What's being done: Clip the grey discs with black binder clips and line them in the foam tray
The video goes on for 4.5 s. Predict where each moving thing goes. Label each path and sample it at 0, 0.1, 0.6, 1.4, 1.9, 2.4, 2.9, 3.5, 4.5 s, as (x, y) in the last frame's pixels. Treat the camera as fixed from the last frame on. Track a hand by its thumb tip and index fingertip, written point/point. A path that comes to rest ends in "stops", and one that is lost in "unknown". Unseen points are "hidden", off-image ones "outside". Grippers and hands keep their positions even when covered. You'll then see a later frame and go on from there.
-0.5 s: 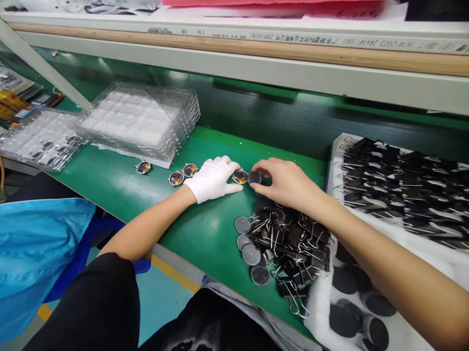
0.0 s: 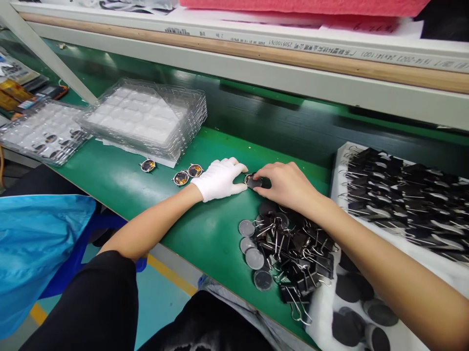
round metal watch case: (249, 180) (250, 179) (250, 178) (247, 180) (240, 173) (241, 175) (243, 175) (247, 174) hidden
grey disc: (254, 182) (253, 180) (251, 176) (247, 177) (241, 171) (242, 173) (243, 173) (247, 173) (243, 171)
black binder clip: hidden hidden hidden (277, 186) (277, 177) (263, 174) (258, 174) (258, 174) (250, 168)
left hand: (245, 185)/(245, 171) (246, 186)/(245, 171) (251, 185)/(246, 173) (254, 188)/(247, 173) (247, 179)/(240, 167) (248, 183)/(242, 168) (250, 182)/(241, 168) (254, 183)/(247, 168) (253, 177)/(239, 167)
right hand: (257, 186)/(253, 182) (256, 184)/(252, 180) (256, 181)/(256, 173) (280, 176)/(285, 181) (278, 167)/(271, 176) (266, 170)/(267, 174) (253, 138)/(256, 138) (264, 143)/(263, 141) (262, 132)/(257, 130)

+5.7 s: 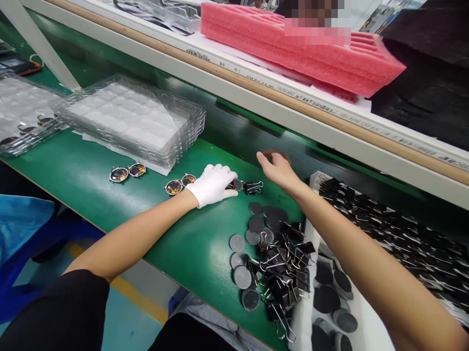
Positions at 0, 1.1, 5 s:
round metal watch case: (188, 180) (188, 180) (236, 195)
left hand: (236, 192)/(234, 180) (243, 197)/(240, 183) (239, 204)/(239, 190)
right hand: (254, 155)/(259, 158) (256, 159)/(248, 162) (255, 198)/(245, 199)

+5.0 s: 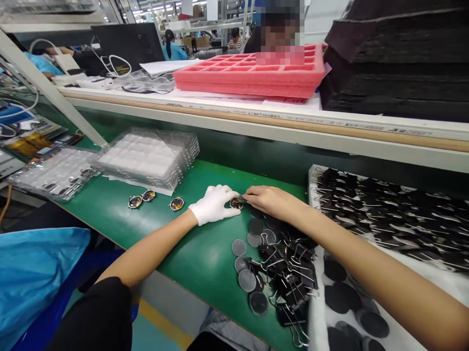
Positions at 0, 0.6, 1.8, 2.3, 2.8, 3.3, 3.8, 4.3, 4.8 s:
black binder clip: hidden hidden (263, 212) (263, 216) (270, 217) (271, 202) (287, 200) (266, 196) (248, 200)
right hand: (251, 202)/(242, 205) (263, 224)/(259, 221) (265, 208)/(273, 214) (274, 222)/(269, 205) (288, 224)/(278, 228) (286, 207)/(286, 212) (282, 201)/(297, 201) (264, 195)/(269, 194) (254, 184)/(250, 180)

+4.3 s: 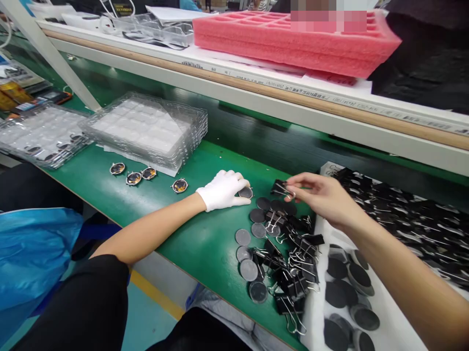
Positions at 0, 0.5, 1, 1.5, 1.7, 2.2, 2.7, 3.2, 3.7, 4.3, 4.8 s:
round metal watch case: (245, 194) (241, 192) (243, 192) (245, 190) (242, 190) (234, 180) (239, 180) (247, 177) (251, 178) stops
grey disc: (245, 192) (241, 191) (243, 191) (245, 188) (242, 189) (236, 179) (240, 178) (248, 177) (251, 177) stops
black binder clip: (280, 188) (255, 189) (255, 190) (253, 187) (248, 180) (240, 176) (231, 177) (240, 174) (244, 173) (247, 174) (251, 177)
black binder clip: hidden hidden hidden hidden hidden (270, 183) (259, 180) stops
left hand: (248, 201)/(245, 187) (242, 197)/(239, 186) (248, 199)/(239, 186) (252, 196)/(242, 186) (249, 199)/(238, 175) (240, 192)/(237, 169) (236, 184)/(234, 171) (242, 181)/(244, 170) (245, 180)/(250, 170) (248, 181)/(252, 168) (253, 161)/(243, 182)
right hand: (279, 187)/(282, 186) (263, 174)/(259, 169) (254, 161)/(252, 159) (257, 156)/(254, 157) (255, 187)/(255, 175) (276, 184)/(267, 189) (262, 171)/(252, 170) (264, 153)/(261, 155) (270, 155)/(263, 157) (267, 153)/(264, 155) (269, 180)/(265, 175)

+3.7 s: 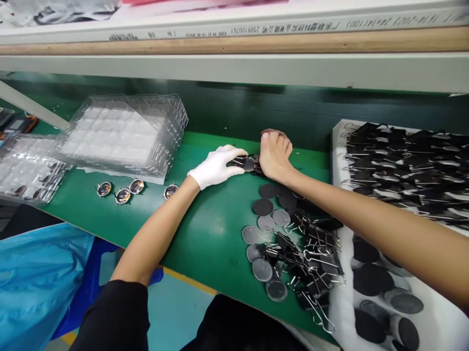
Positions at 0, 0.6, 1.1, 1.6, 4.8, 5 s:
round metal watch case: (248, 166) (250, 166) (249, 172) (279, 184) hidden hidden
round metal watch case: (171, 192) (171, 192) (171, 192) (171, 192) (245, 181) (251, 177)
grey disc: (248, 164) (250, 164) (250, 169) (281, 182) hidden hidden
black binder clip: (240, 162) (243, 162) (245, 170) (279, 184) hidden hidden
black binder clip: (257, 166) (256, 165) (257, 171) (293, 181) hidden hidden
left hand: (242, 170)/(246, 156) (245, 170)/(248, 153) (245, 150)/(239, 174) (267, 174)/(259, 174) (253, 190)/(246, 164) (262, 187)/(247, 164)
right hand: (265, 133)/(259, 136) (261, 132)/(259, 134) (268, 169)/(262, 162) (307, 197)/(301, 185) unknown

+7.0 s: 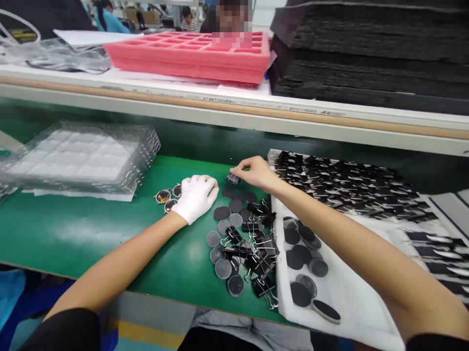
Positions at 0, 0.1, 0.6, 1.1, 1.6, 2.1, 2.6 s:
black binder clip: (233, 178) (228, 180) (227, 187) (224, 188) (224, 191) stops
left hand: (218, 189)/(214, 190) (219, 192)/(213, 188) (215, 193)/(208, 185) (213, 193)/(211, 180) (213, 197)/(212, 181) (217, 197)/(217, 177) (221, 198)/(216, 176)
right hand: (230, 171)/(235, 178) (227, 174)/(233, 180) (218, 162)/(222, 164) (220, 157)/(220, 160) (224, 164)/(226, 164) (228, 165)/(231, 163) (230, 165)/(233, 165)

